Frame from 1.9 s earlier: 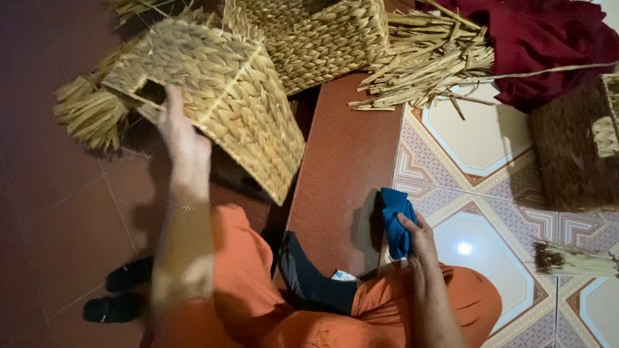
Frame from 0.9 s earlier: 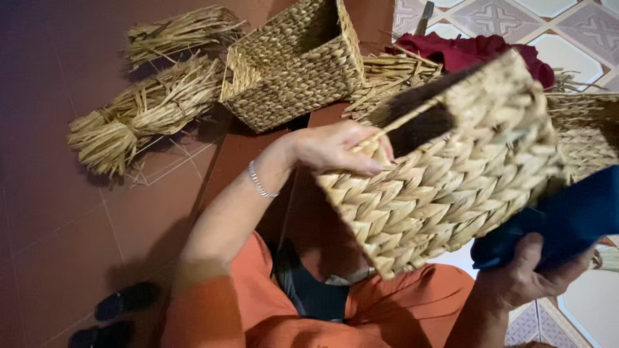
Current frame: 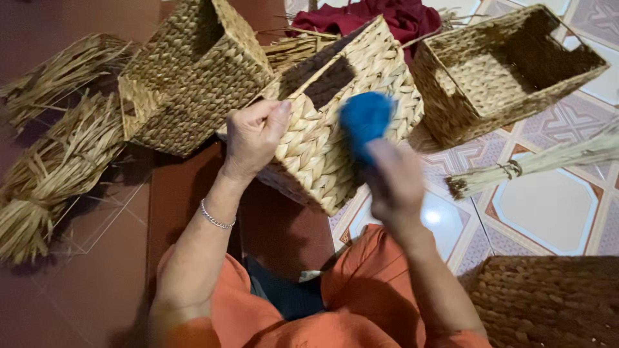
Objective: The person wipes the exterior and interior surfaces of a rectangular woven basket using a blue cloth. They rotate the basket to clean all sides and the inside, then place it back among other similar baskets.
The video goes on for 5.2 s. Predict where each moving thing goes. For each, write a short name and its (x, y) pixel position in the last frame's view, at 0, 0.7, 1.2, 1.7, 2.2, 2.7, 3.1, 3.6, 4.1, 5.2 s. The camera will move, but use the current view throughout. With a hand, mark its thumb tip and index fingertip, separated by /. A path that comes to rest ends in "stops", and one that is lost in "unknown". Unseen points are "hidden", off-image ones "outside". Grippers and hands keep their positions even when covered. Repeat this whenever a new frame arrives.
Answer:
rectangular woven basket: (329, 121) (343, 116) (323, 125) (317, 129) (330, 112) (325, 120) (330, 119) (329, 113) (322, 126) (323, 125)
blue cloth: (366, 126) (279, 192) (399, 78) (377, 83) (257, 204) (367, 112) (341, 150) (266, 164) (290, 147) (380, 110)
left hand: (285, 105)/(285, 116) (273, 103)/(272, 121) (258, 95)/(252, 130) (277, 114)/(261, 136) (251, 87)/(244, 121) (264, 87)/(251, 117) (264, 94)/(251, 123) (227, 83)/(264, 116) (264, 114)/(270, 113) (259, 98)/(250, 127)
right hand: (369, 168)/(369, 146) (314, 218)/(296, 201) (399, 116)/(405, 89) (405, 111)/(395, 84) (294, 225)/(267, 208) (373, 142)/(370, 133) (370, 153)/(362, 144) (287, 194)/(276, 173) (318, 155)/(300, 140) (384, 151)/(377, 119)

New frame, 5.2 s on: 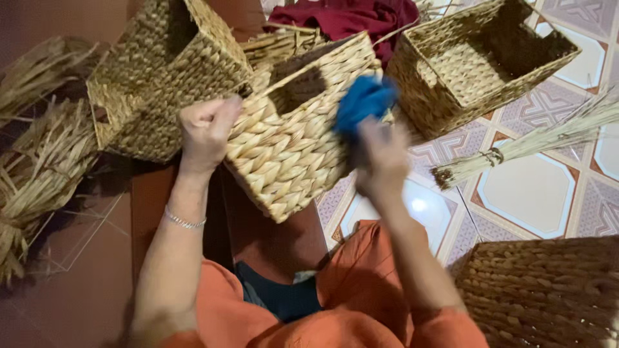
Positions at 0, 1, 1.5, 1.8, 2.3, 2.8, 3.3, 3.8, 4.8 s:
rectangular woven basket: (305, 126) (266, 155) (257, 159) (319, 134) (302, 136) (305, 129) (295, 139) stops
blue cloth: (363, 108) (369, 181) (331, 189) (294, 182) (346, 117) (219, 183) (349, 83) (326, 97) (382, 69)
left hand: (235, 100)/(228, 131) (272, 126)/(256, 99) (279, 121)/(253, 138) (205, 149)/(203, 166) (210, 152)/(215, 167) (203, 151)/(214, 163) (205, 154)/(216, 164) (209, 149)/(219, 164) (200, 149)/(214, 162)
right hand: (368, 150)/(360, 118) (368, 191)/(371, 173) (334, 217)/(343, 196) (310, 209)/(302, 189) (368, 139)/(362, 121) (240, 209)/(221, 193) (345, 108)/(350, 94) (345, 123)/(338, 101) (385, 94)/(388, 75)

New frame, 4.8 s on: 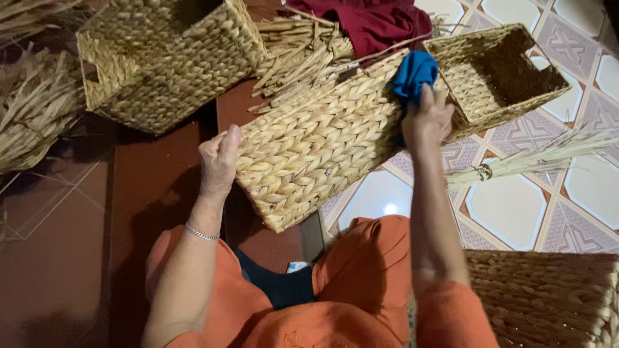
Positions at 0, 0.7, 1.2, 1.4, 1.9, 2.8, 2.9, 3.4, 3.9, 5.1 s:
rectangular woven basket: (329, 135) (322, 132) (326, 123) (326, 127) (336, 140) (336, 137) (339, 137) (332, 147) (336, 138) (329, 137)
blue cloth: (414, 79) (398, 117) (271, 205) (324, 162) (310, 120) (272, 128) (249, 153) (412, 60) (249, 170) (366, 127)
left hand: (233, 130)/(242, 145) (225, 126)/(229, 148) (219, 125)/(224, 148) (227, 128)/(232, 146) (235, 136)/(246, 154) (208, 133)/(247, 131) (201, 131)/(242, 130) (247, 141)/(257, 153) (200, 128)/(239, 135) (244, 138)/(246, 153)
right hand: (412, 103)/(419, 86) (405, 139)/(410, 121) (305, 233)/(286, 213) (364, 173)/(345, 159) (328, 160)/(316, 133) (301, 165)/(281, 137) (280, 188)/(256, 162) (416, 78)/(419, 56) (273, 211)/(250, 184) (384, 149)/(377, 132)

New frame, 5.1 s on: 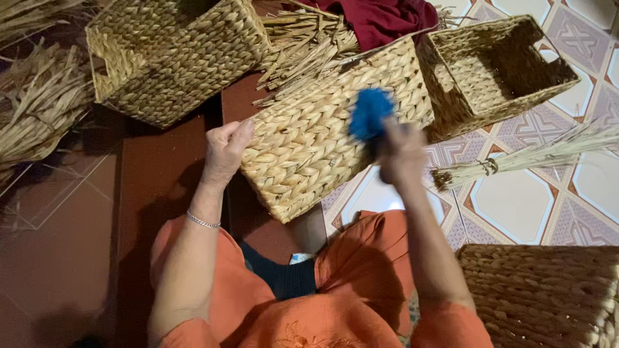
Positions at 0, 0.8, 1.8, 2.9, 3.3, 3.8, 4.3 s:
rectangular woven basket: (334, 126) (332, 129) (340, 127) (337, 130) (335, 133) (321, 132) (315, 136)
blue cloth: (370, 116) (380, 99) (420, 90) (351, 158) (438, 179) (403, 177) (396, 174)
left hand: (250, 124)/(252, 140) (250, 124)/(246, 144) (246, 120)/(242, 139) (257, 125)/(252, 139) (258, 151)/(252, 152) (284, 190)/(285, 180) (362, 178)/(359, 175)
right hand: (388, 138)/(382, 121) (390, 121)/(392, 100) (422, 107)/(435, 89) (356, 186)/(361, 166) (435, 181)/(443, 173) (406, 177)/(409, 169) (399, 177)/(401, 168)

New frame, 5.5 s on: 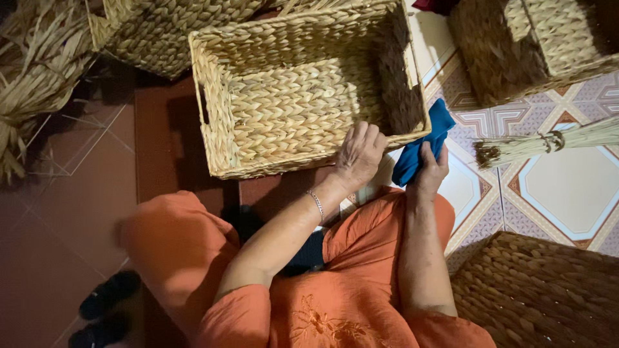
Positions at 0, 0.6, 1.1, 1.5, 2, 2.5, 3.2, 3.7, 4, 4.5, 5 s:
rectangular woven basket: (308, 92) (310, 95) (309, 97) (309, 95) (306, 97) (306, 93) (304, 93) (300, 92) (298, 94) (296, 84) (295, 88)
blue cloth: (424, 141) (423, 143) (423, 144) (422, 144) (422, 143) (423, 143) (459, 148) (370, 128) (354, 142) (404, 74) (399, 61)
left hand: (379, 148)/(379, 144) (316, 160)/(315, 152) (315, 161)/(320, 159) (318, 154)/(317, 153) (314, 161)/(315, 158) (316, 154)/(315, 158) (320, 158)/(316, 155) (317, 153)/(315, 152) (323, 154)/(315, 153) (324, 150)/(316, 150) (327, 148)/(317, 147)
right hand: (426, 144)/(433, 133) (424, 146)/(430, 134) (424, 148)/(430, 136) (425, 148)/(430, 136) (424, 147)/(429, 136) (425, 146)/(429, 135) (448, 153)/(469, 143) (393, 156)/(388, 131) (376, 170)/(371, 147) (411, 83)/(415, 63) (406, 84)/(411, 58)

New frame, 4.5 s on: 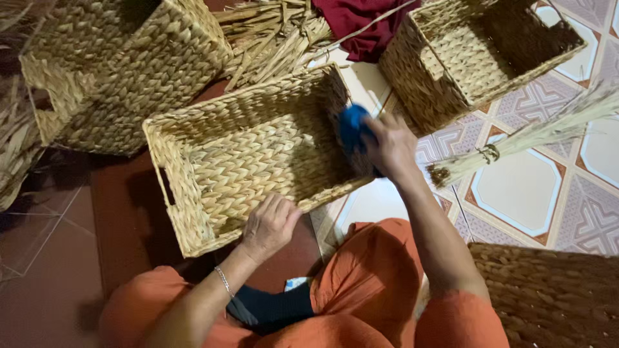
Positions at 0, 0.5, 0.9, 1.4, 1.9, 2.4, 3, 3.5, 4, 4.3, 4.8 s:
rectangular woven basket: (259, 159) (260, 163) (260, 163) (262, 160) (262, 167) (262, 167) (271, 156) (274, 160) (273, 160) (273, 158) (286, 149)
blue cloth: (355, 130) (349, 119) (337, 179) (347, 174) (372, 174) (324, 191) (214, 248) (317, 199) (314, 203) (315, 202) (173, 258)
left hand: (298, 213)/(291, 215) (301, 210)/(290, 212) (297, 213)/(289, 210) (299, 213)/(291, 212) (291, 220)/(290, 219) (275, 223)/(272, 212) (177, 211)/(179, 202) (187, 227)/(192, 213) (179, 227)/(196, 209) (176, 225)/(200, 200) (202, 227)/(218, 215)
right hand: (363, 137)/(363, 121) (359, 137)/(359, 114) (348, 209)/(339, 186) (359, 202)/(352, 180) (381, 195)/(383, 174) (344, 213)/(339, 192) (245, 265)/(227, 241) (324, 221)/(316, 201) (333, 229)/(324, 202) (319, 220)/(314, 203) (209, 264)/(179, 254)

